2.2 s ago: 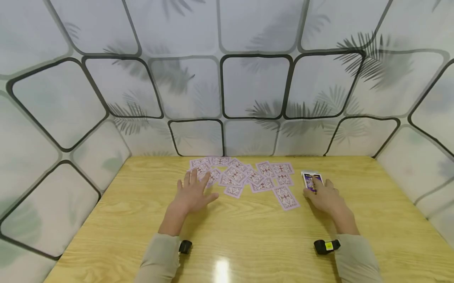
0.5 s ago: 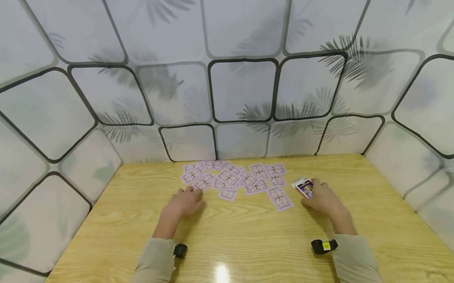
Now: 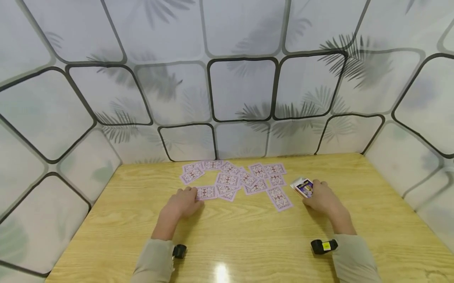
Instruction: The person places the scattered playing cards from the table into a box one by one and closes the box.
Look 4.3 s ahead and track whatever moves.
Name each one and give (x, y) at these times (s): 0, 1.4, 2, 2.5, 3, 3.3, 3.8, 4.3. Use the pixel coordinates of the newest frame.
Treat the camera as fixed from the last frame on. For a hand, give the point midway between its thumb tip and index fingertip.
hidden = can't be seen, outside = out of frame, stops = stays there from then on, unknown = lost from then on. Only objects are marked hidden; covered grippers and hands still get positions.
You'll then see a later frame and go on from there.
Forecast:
purple playing card box: (305, 188) (297, 177) (294, 177) (288, 176) (288, 181) (281, 184) (273, 188) (268, 195)
pink-backed playing card: (206, 193) (201, 202) (199, 202) (199, 201) (194, 198) (197, 195) (212, 183) (233, 189)
left hand: (200, 200) (198, 202) (196, 203) (197, 204) (194, 195) (196, 188) (208, 180) (228, 186)
right hand: (309, 191) (299, 180) (295, 180) (289, 179) (290, 183) (284, 185) (274, 189) (268, 195)

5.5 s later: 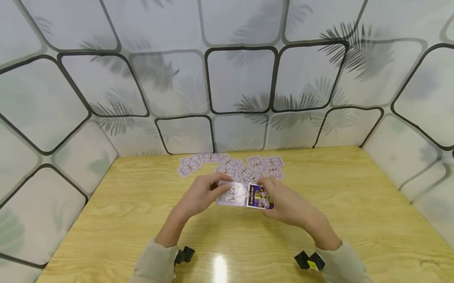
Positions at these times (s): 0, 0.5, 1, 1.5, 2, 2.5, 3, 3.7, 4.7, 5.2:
purple playing card box: (260, 197) (261, 188) (259, 176) (260, 179) (260, 179) (262, 179) (267, 177) (271, 176) (268, 181) (268, 181)
pink-backed playing card: (232, 193) (237, 180) (239, 168) (240, 170) (242, 171) hidden hidden hidden hidden hidden
pink-backed playing card: (225, 174) (225, 174) (225, 174) (225, 174) (225, 174) (225, 174) (225, 174) (225, 174) (215, 184) (213, 187)
pink-backed playing card: hidden hidden hidden hidden hidden hidden hidden (226, 187) (220, 193) (218, 194)
left hand: (232, 184) (226, 173) (228, 162) (228, 164) (234, 168) (244, 176) (237, 171) (225, 189) (211, 199) (212, 197)
right hand: (259, 197) (259, 187) (259, 176) (258, 177) (257, 177) (260, 177) (265, 176) (270, 176) (267, 181) (266, 181)

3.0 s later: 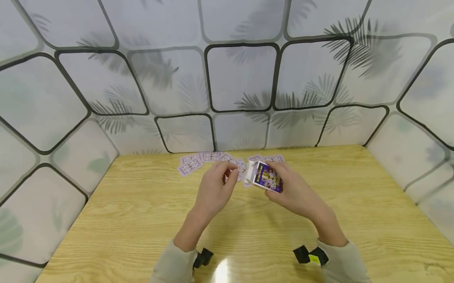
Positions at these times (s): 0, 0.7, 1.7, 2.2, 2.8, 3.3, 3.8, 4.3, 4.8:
pink-backed playing card: hidden (225, 173) (215, 183) (213, 187) (215, 195) (213, 195) (214, 193) (218, 175) (230, 176)
pink-backed playing card: hidden (226, 187) (220, 193) (218, 194) (219, 198) (218, 198) (218, 196) stops
left hand: (237, 171) (225, 189) (212, 198) (213, 197) (210, 198) (210, 197) (213, 192) (215, 174) (224, 173)

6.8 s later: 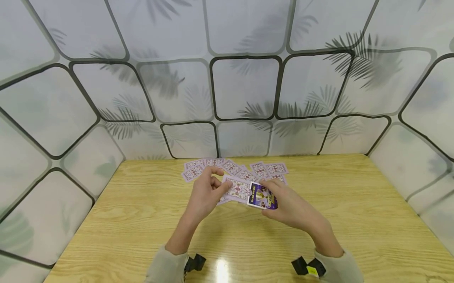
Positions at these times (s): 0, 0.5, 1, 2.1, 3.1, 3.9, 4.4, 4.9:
left hand: (228, 180) (233, 182) (236, 186) (244, 195) (229, 195) (213, 203) (210, 207) (209, 206)

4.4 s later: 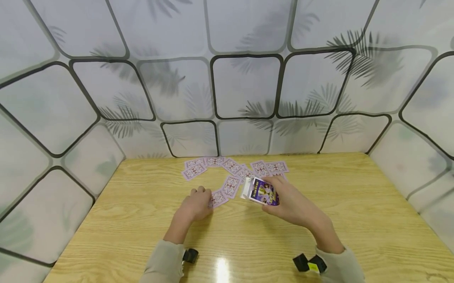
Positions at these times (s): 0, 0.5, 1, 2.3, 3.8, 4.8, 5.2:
pink-backed playing card: (217, 199) (215, 200) (214, 201) (215, 200) (233, 183) (234, 187) (235, 187)
left hand: (211, 206) (210, 205) (209, 206) (209, 198) (220, 180) (222, 179) (224, 178)

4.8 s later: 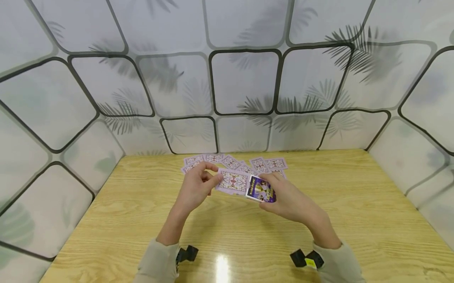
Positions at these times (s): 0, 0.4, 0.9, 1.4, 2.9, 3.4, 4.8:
purple playing card box: (260, 189) (260, 190) (260, 190) (261, 189) (261, 185) (265, 176) (272, 169)
left hand: (221, 174) (223, 173) (225, 174) (231, 176) (243, 184) (247, 189) (234, 200)
right hand: (259, 190) (259, 190) (259, 190) (258, 190) (259, 184) (261, 175) (269, 169)

